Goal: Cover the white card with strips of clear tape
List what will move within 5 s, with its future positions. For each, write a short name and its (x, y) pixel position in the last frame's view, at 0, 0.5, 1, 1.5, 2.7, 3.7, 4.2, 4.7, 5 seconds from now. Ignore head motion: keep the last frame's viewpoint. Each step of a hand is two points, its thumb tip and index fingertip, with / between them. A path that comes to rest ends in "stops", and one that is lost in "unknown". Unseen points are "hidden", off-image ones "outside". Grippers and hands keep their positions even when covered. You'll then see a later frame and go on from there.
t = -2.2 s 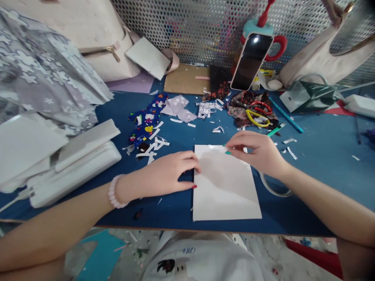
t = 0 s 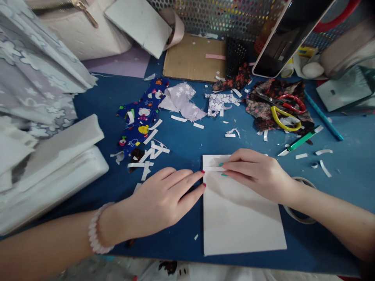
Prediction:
white card: (241, 205) (241, 205) (241, 205) (241, 205) (241, 205) (241, 205) (241, 204) (247, 215) (249, 214)
left hand: (192, 191)/(202, 188) (191, 191)/(203, 186) (192, 191)/(203, 186) (193, 192)/(203, 186) (192, 191)/(203, 187) (195, 192)/(203, 186) (205, 201)/(205, 184) (199, 207)/(208, 203) (203, 206)/(215, 193)
right hand: (228, 170)/(221, 172) (227, 170)/(220, 172) (227, 170)/(219, 170) (230, 170)/(218, 172) (231, 169)/(220, 172) (232, 168)/(220, 167) (253, 173)/(256, 177) (261, 183)/(264, 183) (260, 178)/(263, 182)

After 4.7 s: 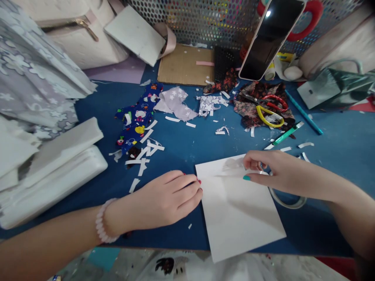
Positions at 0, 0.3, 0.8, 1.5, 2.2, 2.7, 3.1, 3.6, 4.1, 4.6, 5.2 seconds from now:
white card: (237, 205) (239, 203) (244, 207) stops
roll of clear tape: (288, 187) (289, 187) (286, 178) (286, 179) (284, 176) stops
left hand: (192, 198)/(200, 194) (196, 196)/(207, 184) (194, 212)/(201, 205) (196, 200)/(207, 194) (195, 202)/(204, 198) (195, 200)/(204, 198) (194, 201)/(203, 198) (195, 200)/(204, 197) (194, 202)/(203, 200) (192, 205)/(200, 201) (208, 220)/(225, 191)
right hand: (248, 174)/(251, 174) (248, 169)/(251, 174) (248, 166)/(250, 171) (252, 166)/(262, 169) (245, 162)/(257, 168) (245, 162)/(254, 169) (244, 162)/(253, 170) (244, 162)/(252, 170) (244, 162)/(253, 170) (245, 164)/(255, 168) (243, 164)/(260, 168)

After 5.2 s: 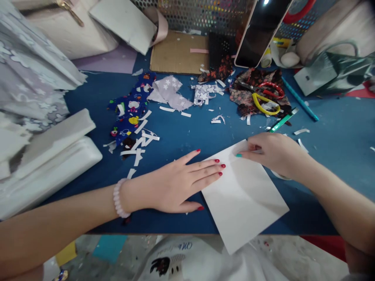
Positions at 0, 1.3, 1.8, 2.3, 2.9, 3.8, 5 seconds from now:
white card: (240, 193) (244, 195) (247, 198) stops
roll of clear tape: (281, 163) (284, 177) (287, 178) (291, 177) (282, 166) stops
left hand: (205, 206)/(221, 177) (214, 202)/(223, 178) (222, 209)/(226, 184) (223, 210)/(227, 184) (224, 210)/(227, 185) (223, 210)/(227, 185) (229, 211)/(229, 184)
right hand: (239, 152)/(256, 155) (250, 161)/(262, 168) (251, 162)/(267, 167) (256, 159)/(275, 165) (245, 151)/(263, 153) stops

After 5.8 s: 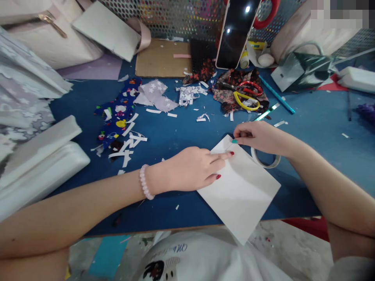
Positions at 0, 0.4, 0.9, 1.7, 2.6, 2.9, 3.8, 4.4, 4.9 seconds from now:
white card: (236, 187) (237, 188) (225, 185) (222, 187) (222, 180) (222, 182) stops
roll of clear tape: (265, 153) (267, 153) (303, 166) (292, 155) (262, 144) stops
left hand: (217, 175)/(223, 163) (214, 161)/(218, 152) (210, 168)/(216, 154) (230, 171)/(224, 149) (218, 160)/(224, 130) (217, 161)/(225, 132) (215, 160)/(226, 133) (215, 161)/(228, 133) (221, 161)/(222, 127)
right hand: (235, 140)/(238, 142) (236, 139)/(239, 140) (271, 126)/(274, 127) (256, 127)/(256, 129) (232, 132)/(230, 131) (233, 134)/(234, 135) (233, 135)/(238, 136) (235, 137)/(241, 138) (231, 134)/(237, 134)

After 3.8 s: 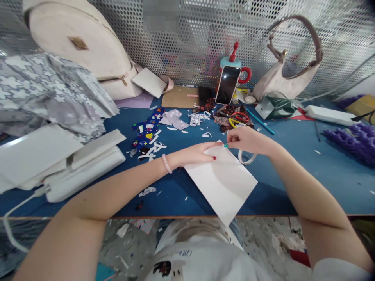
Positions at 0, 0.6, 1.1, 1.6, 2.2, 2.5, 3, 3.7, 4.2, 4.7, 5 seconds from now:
white card: (222, 182) (222, 182) (222, 182) (222, 182) (222, 182) (222, 182) (222, 184) (217, 189) (213, 185) (244, 136) (197, 152)
roll of clear tape: (247, 153) (248, 153) (248, 154) (249, 154) (249, 154) (249, 154) (249, 155) (247, 159) (258, 158) (275, 160) (250, 171)
left hand: (216, 161)/(223, 144) (215, 162)/(224, 144) (219, 161)/(220, 141) (219, 162)/(220, 155) (218, 162)/(220, 157) (218, 162)/(219, 156) (216, 162)/(217, 157) (214, 167)/(216, 160) (214, 163)/(219, 154) unknown
right hand: (228, 145)/(231, 146) (229, 146)/(233, 146) (226, 145)/(230, 145) (226, 145)/(230, 146) (226, 146)/(230, 146) (226, 146)/(230, 146) (225, 147)/(229, 147) (222, 152)/(229, 154) (238, 148)/(237, 148) (258, 145)/(241, 141) (235, 171)/(222, 159)

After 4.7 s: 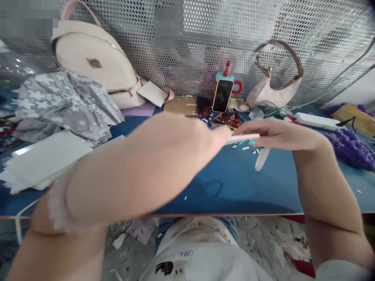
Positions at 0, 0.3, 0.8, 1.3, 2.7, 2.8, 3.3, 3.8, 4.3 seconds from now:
white card: (234, 138) (194, 153) (194, 152) (190, 154) stops
roll of clear tape: (262, 158) (244, 170) (247, 179) (234, 175) stops
green craft knife: hidden (242, 141) (242, 141) (243, 144) (218, 142) (217, 142) (217, 142) (217, 142) (225, 138)
right hand: (244, 144)/(233, 142) (229, 170)/(218, 160) (230, 170)/(234, 177) (245, 143)/(238, 145) (206, 164)/(207, 168) (205, 164)/(206, 167) (205, 164)/(206, 167) (206, 162)/(207, 166) (212, 158)/(210, 161)

